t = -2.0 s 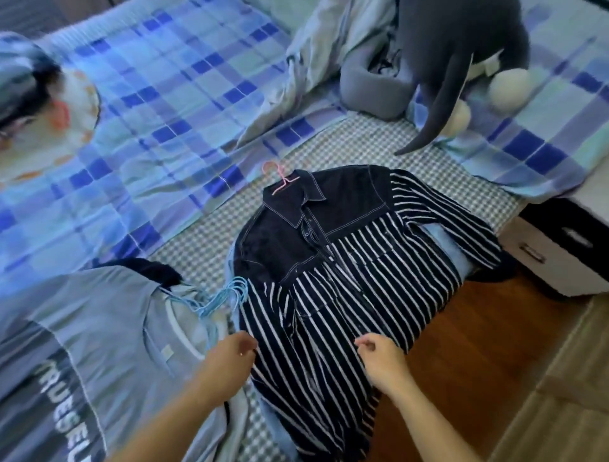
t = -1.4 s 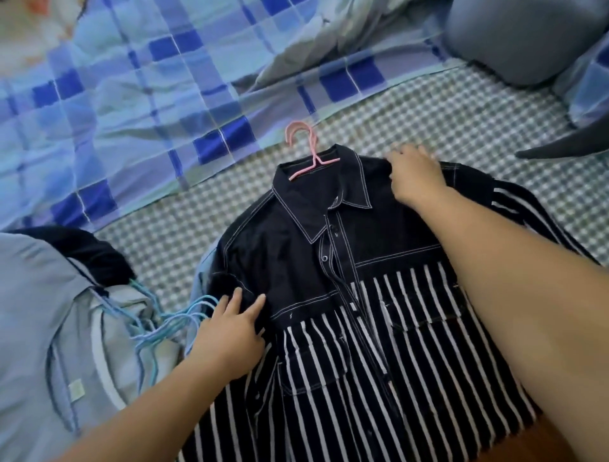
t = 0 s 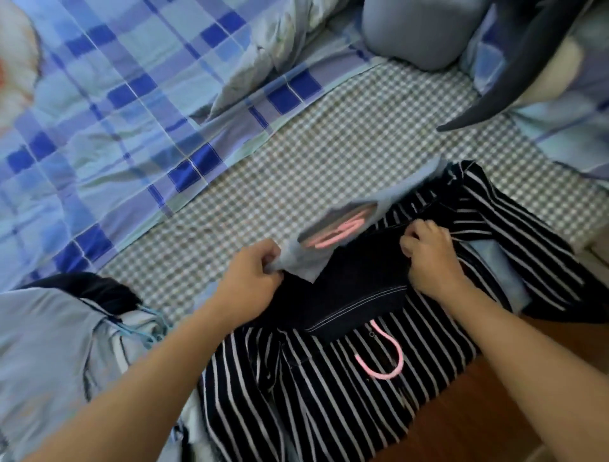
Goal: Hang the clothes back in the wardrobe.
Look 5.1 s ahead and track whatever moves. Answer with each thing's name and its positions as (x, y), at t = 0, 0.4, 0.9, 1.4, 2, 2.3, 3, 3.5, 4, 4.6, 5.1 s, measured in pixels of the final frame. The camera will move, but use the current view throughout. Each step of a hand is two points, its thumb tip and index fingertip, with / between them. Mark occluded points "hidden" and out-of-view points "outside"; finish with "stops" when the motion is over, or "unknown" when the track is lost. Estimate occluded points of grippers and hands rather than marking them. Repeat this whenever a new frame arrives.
black striped shirt on pink hanger: (357, 348) outside hidden hidden hidden hidden hidden hidden hidden hidden hidden
light blue shirt on pink hanger: (333, 233) (471, 386) outside outside hidden hidden hidden hidden hidden hidden hidden
left hand: (275, 270)/(275, 267) outside unknown
right hand: (416, 264)/(406, 258) outside unknown

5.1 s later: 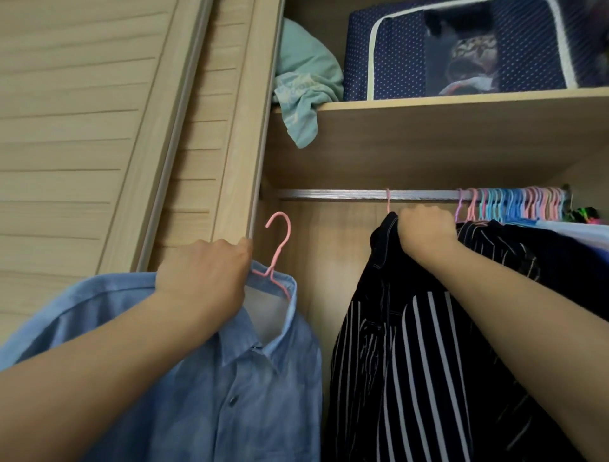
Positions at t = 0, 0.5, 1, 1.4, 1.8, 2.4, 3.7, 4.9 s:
black striped shirt on pink hanger: (404, 343) (432, 362) (445, 377) (445, 377) (445, 377) (445, 377) (445, 377) hidden
light blue shirt on pink hanger: (228, 400) (254, 410) (215, 431) outside outside (378, 342) (417, 360) outside
left hand: (230, 265)/(241, 247) (254, 281)/(260, 273) (208, 253)/(181, 263) (312, 304)/(295, 322) (278, 297)/(282, 266) (249, 300)/(254, 277) (246, 297)/(248, 283) unknown
right hand: (415, 229)/(415, 229) (455, 250)/(465, 241) (359, 297)/(366, 314) (514, 296)/(522, 326) (559, 281)/(566, 305) (410, 218)/(407, 218) (469, 240)/(477, 223) unknown

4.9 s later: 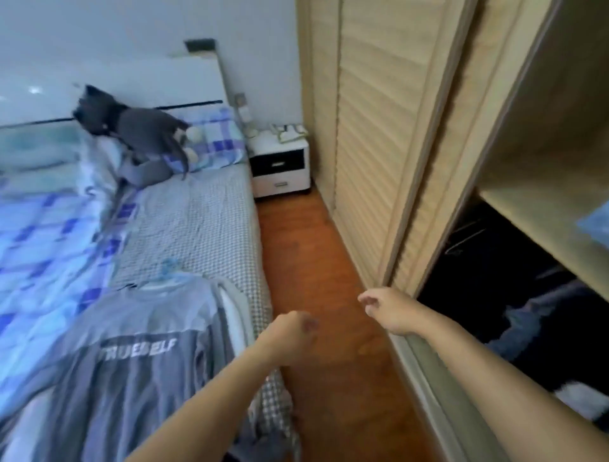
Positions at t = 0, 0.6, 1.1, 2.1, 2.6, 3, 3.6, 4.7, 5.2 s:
grey TRUESELF sweatshirt on hanger: (133, 371) (133, 371) (133, 371) (139, 383) (133, 410) (147, 432) (150, 432) (44, 446) outside
white printed sweatshirt on hanger: (233, 324) (233, 324) (233, 324) (233, 324) (233, 324) (117, 319) (108, 327) (107, 379) outside
left hand: (313, 334)/(316, 338) outside outside (96, 305)/(100, 303) (72, 401)/(107, 386) (97, 307)/(106, 298) (100, 300)/(111, 301) (43, 386)/(52, 383) outside
right hand: (367, 303)/(360, 297) outside (127, 405)/(134, 401) (181, 322)/(199, 307) (117, 356)/(123, 358) (148, 385)/(144, 387) (152, 383)/(147, 385) (93, 357)/(88, 354) outside

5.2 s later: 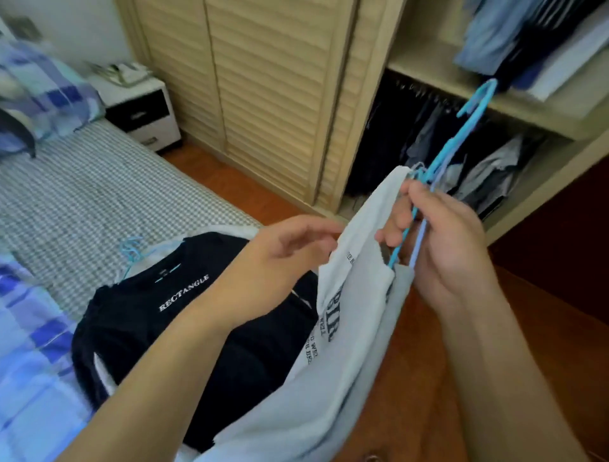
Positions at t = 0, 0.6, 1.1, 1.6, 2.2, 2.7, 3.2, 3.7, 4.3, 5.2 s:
grey TRUESELF sweatshirt on hanger: (376, 352) outside outside outside outside outside outside outside stops
white printed sweatshirt on hanger: (328, 352) (589, 251) outside outside outside outside outside outside outside outside
left hand: (324, 245)/(343, 234) outside outside outside outside outside outside outside outside outside
right hand: (409, 185)/(400, 195) outside outside outside outside outside outside outside outside outside

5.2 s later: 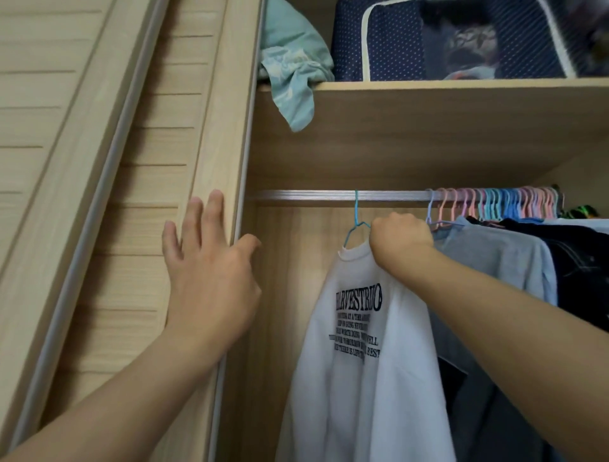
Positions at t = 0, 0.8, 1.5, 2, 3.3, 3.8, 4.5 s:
white printed sweatshirt on hanger: (366, 352) (425, 405) hidden hidden hidden hidden hidden
left hand: (237, 284)/(250, 257) (230, 292)/(238, 258) unknown
right hand: (391, 233)/(385, 232) (461, 244)/(457, 228) unknown

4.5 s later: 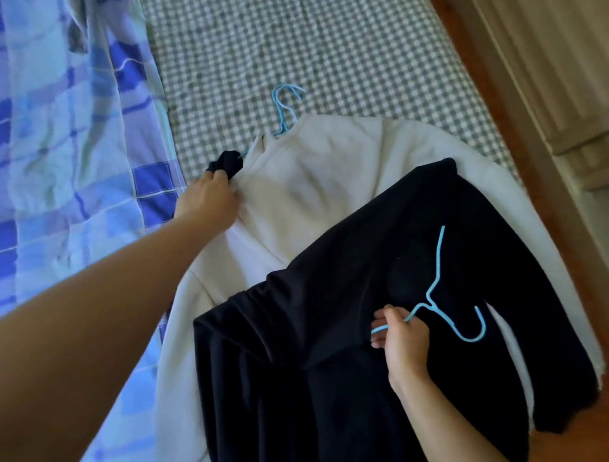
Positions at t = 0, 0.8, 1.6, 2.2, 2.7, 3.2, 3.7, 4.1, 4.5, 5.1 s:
black RECTANGLE sweatshirt on hanger: (362, 343) (392, 461) (385, 421) outside outside hidden hidden hidden hidden hidden
light grey hoodie on hanger: (314, 200) (352, 288) (339, 295) (379, 329) outside hidden hidden hidden hidden hidden
black hoodie on hanger: (226, 164) (226, 164) (271, 233) outside hidden hidden hidden hidden hidden hidden
left hand: (229, 191)/(219, 184) (319, 397)/(355, 358) (229, 186)/(210, 168) outside unknown
right hand: (388, 313)/(375, 318) (427, 339)/(416, 311) (434, 303)/(419, 294) outside unknown

